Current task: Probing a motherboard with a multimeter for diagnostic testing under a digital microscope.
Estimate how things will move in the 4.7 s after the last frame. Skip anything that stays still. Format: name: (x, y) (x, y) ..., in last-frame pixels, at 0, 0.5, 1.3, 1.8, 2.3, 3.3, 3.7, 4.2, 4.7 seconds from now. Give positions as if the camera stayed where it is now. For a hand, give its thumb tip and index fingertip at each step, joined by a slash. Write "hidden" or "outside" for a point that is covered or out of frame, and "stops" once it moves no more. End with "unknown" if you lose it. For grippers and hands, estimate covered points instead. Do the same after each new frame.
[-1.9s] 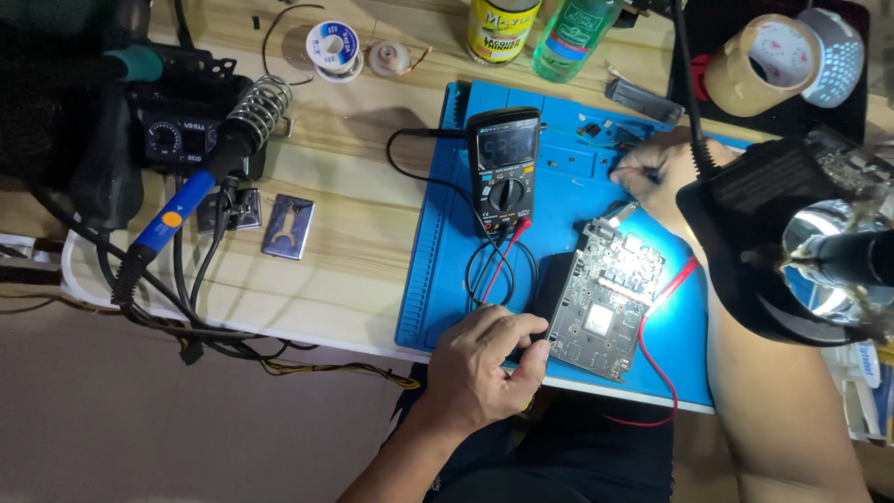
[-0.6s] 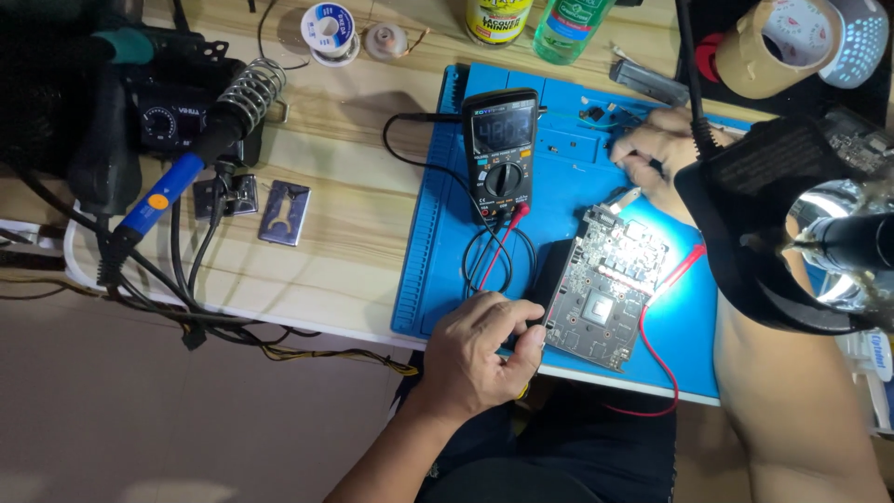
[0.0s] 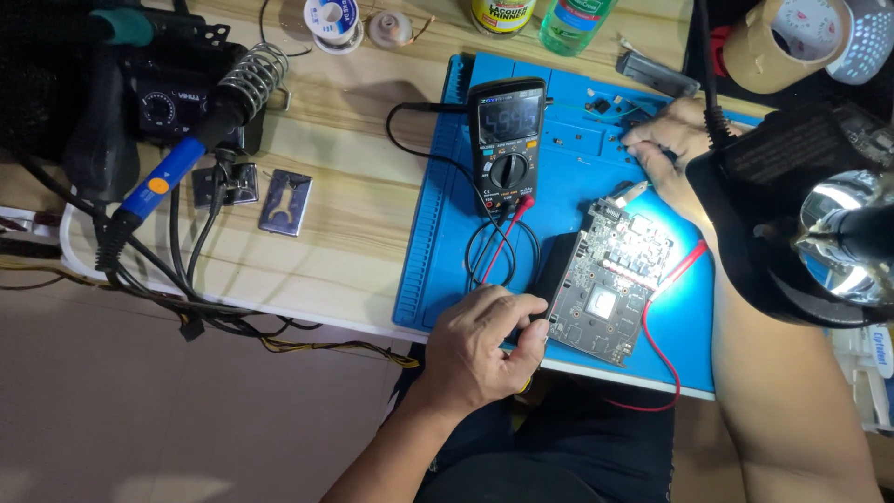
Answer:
red multimeter probe: (683, 264) (683, 264) (683, 264) (683, 264) (683, 264) (671, 281) (671, 280) (665, 286) (647, 272)
graphics card with red port covers: (605, 286) (607, 283) (605, 283) (613, 289) (611, 297) (558, 305) (575, 311) (644, 348) (658, 356)
left hand: (538, 320)/(543, 308) (539, 320)/(542, 310) (540, 320)/(542, 309) (561, 335)/(546, 294) (537, 319)/(540, 285) (478, 318)/(487, 293) (501, 322)/(504, 295) (604, 348)/(620, 331) (638, 309)/(649, 283)
right hand: (635, 140)/(628, 134) (627, 142)/(621, 139) (610, 148)/(611, 137) (636, 142)/(638, 158) (713, 215)/(722, 235) (651, 275)/(669, 288) (658, 273)/(667, 284) (654, 287)/(661, 291) (639, 270)/(649, 287)

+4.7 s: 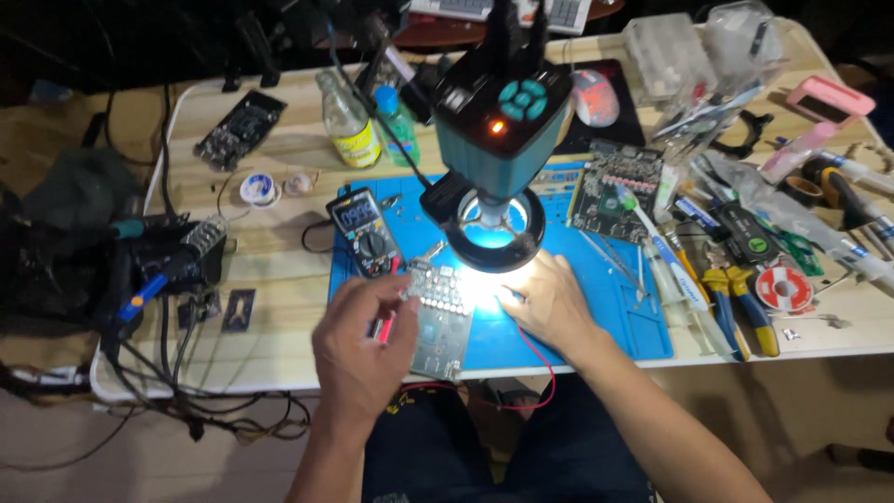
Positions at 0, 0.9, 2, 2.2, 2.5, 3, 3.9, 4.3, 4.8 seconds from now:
graphics card with red port covers: (433, 324) (431, 323) (426, 323) (426, 322) (427, 322) (427, 323) (418, 359) stops
left hand: (407, 297)/(406, 279) (401, 340)/(377, 311) (399, 341)/(379, 318) (399, 341)/(379, 317) (400, 342)/(379, 319) (401, 342)/(378, 318) (483, 256)/(441, 193) (514, 215)/(484, 174) (516, 207)/(489, 171)
right hand: (501, 290)/(517, 302) (495, 280)/(500, 279) (502, 281)/(503, 275) (497, 283)/(512, 291) (495, 286)/(513, 299) (489, 290)/(496, 287) (494, 286)/(505, 290) stops

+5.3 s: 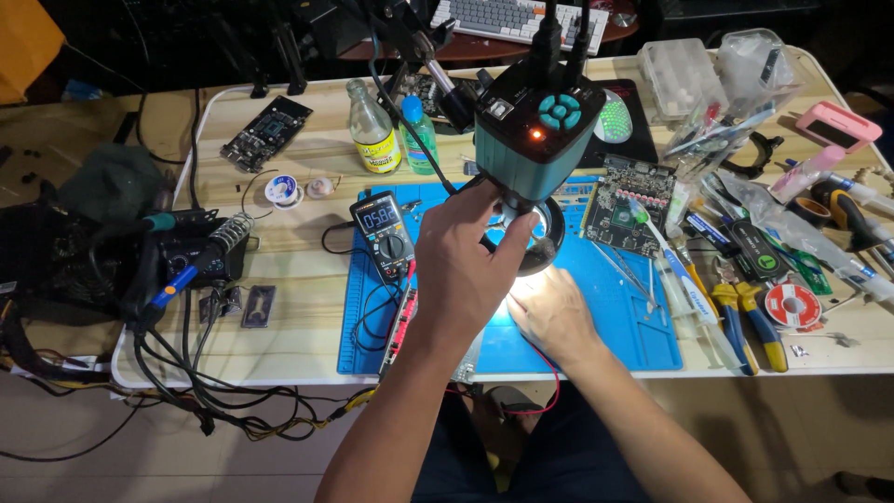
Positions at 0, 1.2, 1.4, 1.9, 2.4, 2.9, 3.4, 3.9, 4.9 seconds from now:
graphics card with red port covers: (469, 349) (469, 349) (469, 349) (469, 349) (469, 349) (431, 323) stops
left hand: (540, 213)/(517, 180) (540, 212)/(517, 180) (539, 213)/(517, 183) (538, 216)/(510, 178) (437, 303)/(401, 256) (391, 351)/(370, 315) (385, 343)/(368, 311) stops
right hand: (508, 292)/(521, 299) (505, 287)/(519, 295) (506, 288)/(520, 297) (506, 286)/(520, 295) (504, 283)/(516, 283) (504, 291)/(509, 271) (518, 293)/(526, 290) (509, 289)/(519, 286) (506, 283)/(508, 287)

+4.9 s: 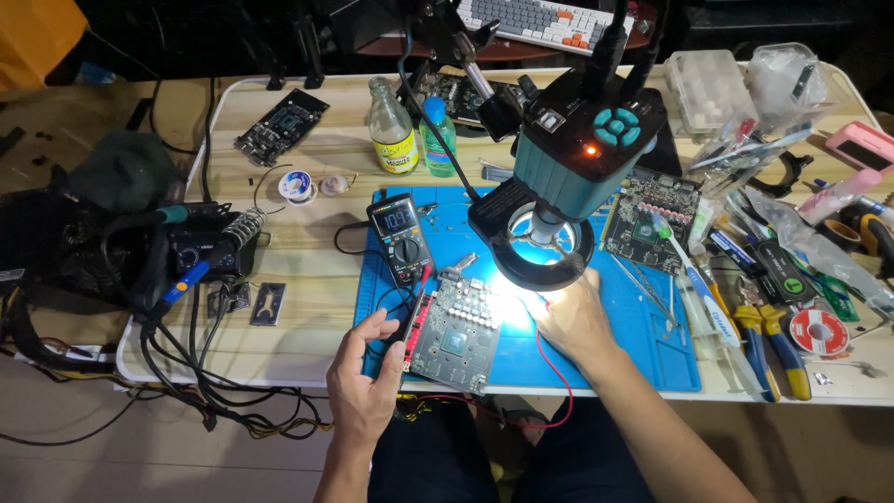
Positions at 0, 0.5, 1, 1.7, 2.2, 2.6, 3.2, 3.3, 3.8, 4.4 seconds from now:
left hand: (397, 346)/(382, 313) (396, 347)/(383, 314) (395, 348)/(382, 315) (394, 351)/(383, 320) (395, 352)/(384, 321) (392, 349)/(382, 319) (392, 346)/(383, 317) (393, 340)/(383, 315) (393, 281)/(389, 263) (381, 313)/(385, 306)
right hand: (523, 289)/(524, 293) (528, 291)/(521, 289) (525, 290)/(519, 282) (527, 292)/(533, 292) (533, 290)/(541, 295) (544, 281)/(551, 284) (566, 293)/(570, 294) (566, 308)/(570, 309) (530, 291)/(533, 290) (518, 280)/(519, 276)

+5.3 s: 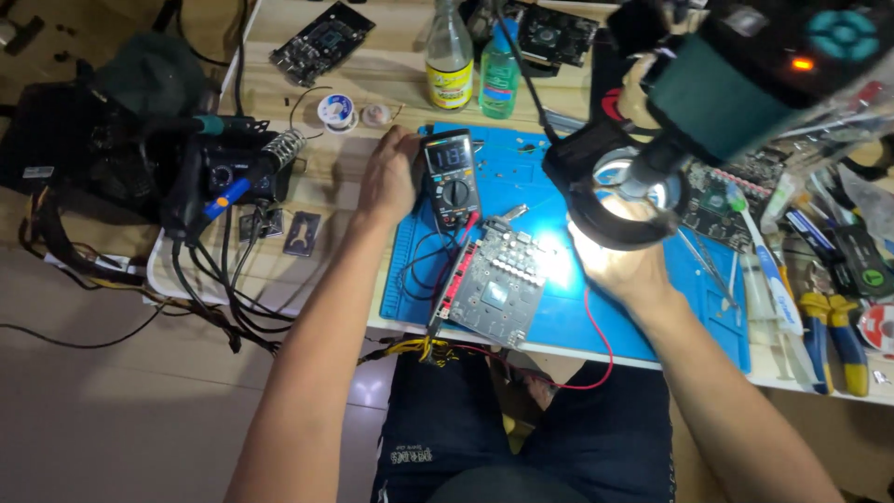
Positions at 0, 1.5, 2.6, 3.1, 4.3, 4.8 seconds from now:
red multimeter probe: hidden (588, 249) (617, 259) (611, 260) (580, 274) (584, 257)
black multimeter probe: (416, 156) (386, 142) (553, 269) (550, 313) (545, 305) (546, 296)
graphics card with red port covers: (494, 286) (494, 286) (494, 286) (494, 286) (489, 271) (491, 260)
left hand: (416, 158)/(424, 143) (385, 138)/(387, 123) (538, 278)/(562, 261) (545, 320)/(561, 306) (524, 313)/(548, 313) (524, 310)/(547, 308)
right hand: (565, 212)/(574, 212) (583, 257)/(584, 239) (627, 276)/(605, 254) (602, 256)/(596, 253) (585, 278)/(588, 273) (575, 251)/(592, 265)

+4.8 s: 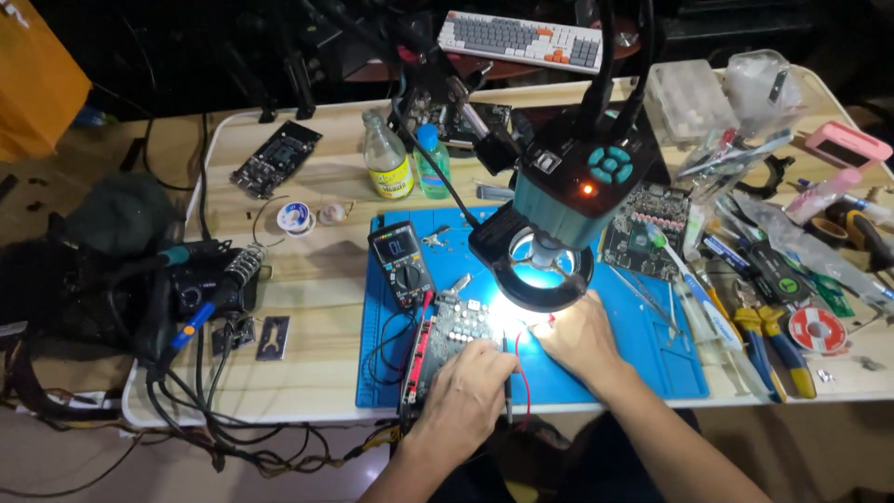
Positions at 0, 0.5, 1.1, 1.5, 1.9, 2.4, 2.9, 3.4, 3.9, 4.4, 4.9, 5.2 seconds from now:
right hand: (533, 317)/(550, 327) (535, 319)/(546, 323) (541, 328)/(550, 333) (545, 320)/(554, 333) (538, 327)/(544, 329) (543, 308)/(556, 319) (540, 290)/(552, 296) (533, 298)/(543, 298) (520, 307)/(528, 300) (530, 309)/(538, 306) (525, 314)/(539, 305) (521, 315)/(538, 304)

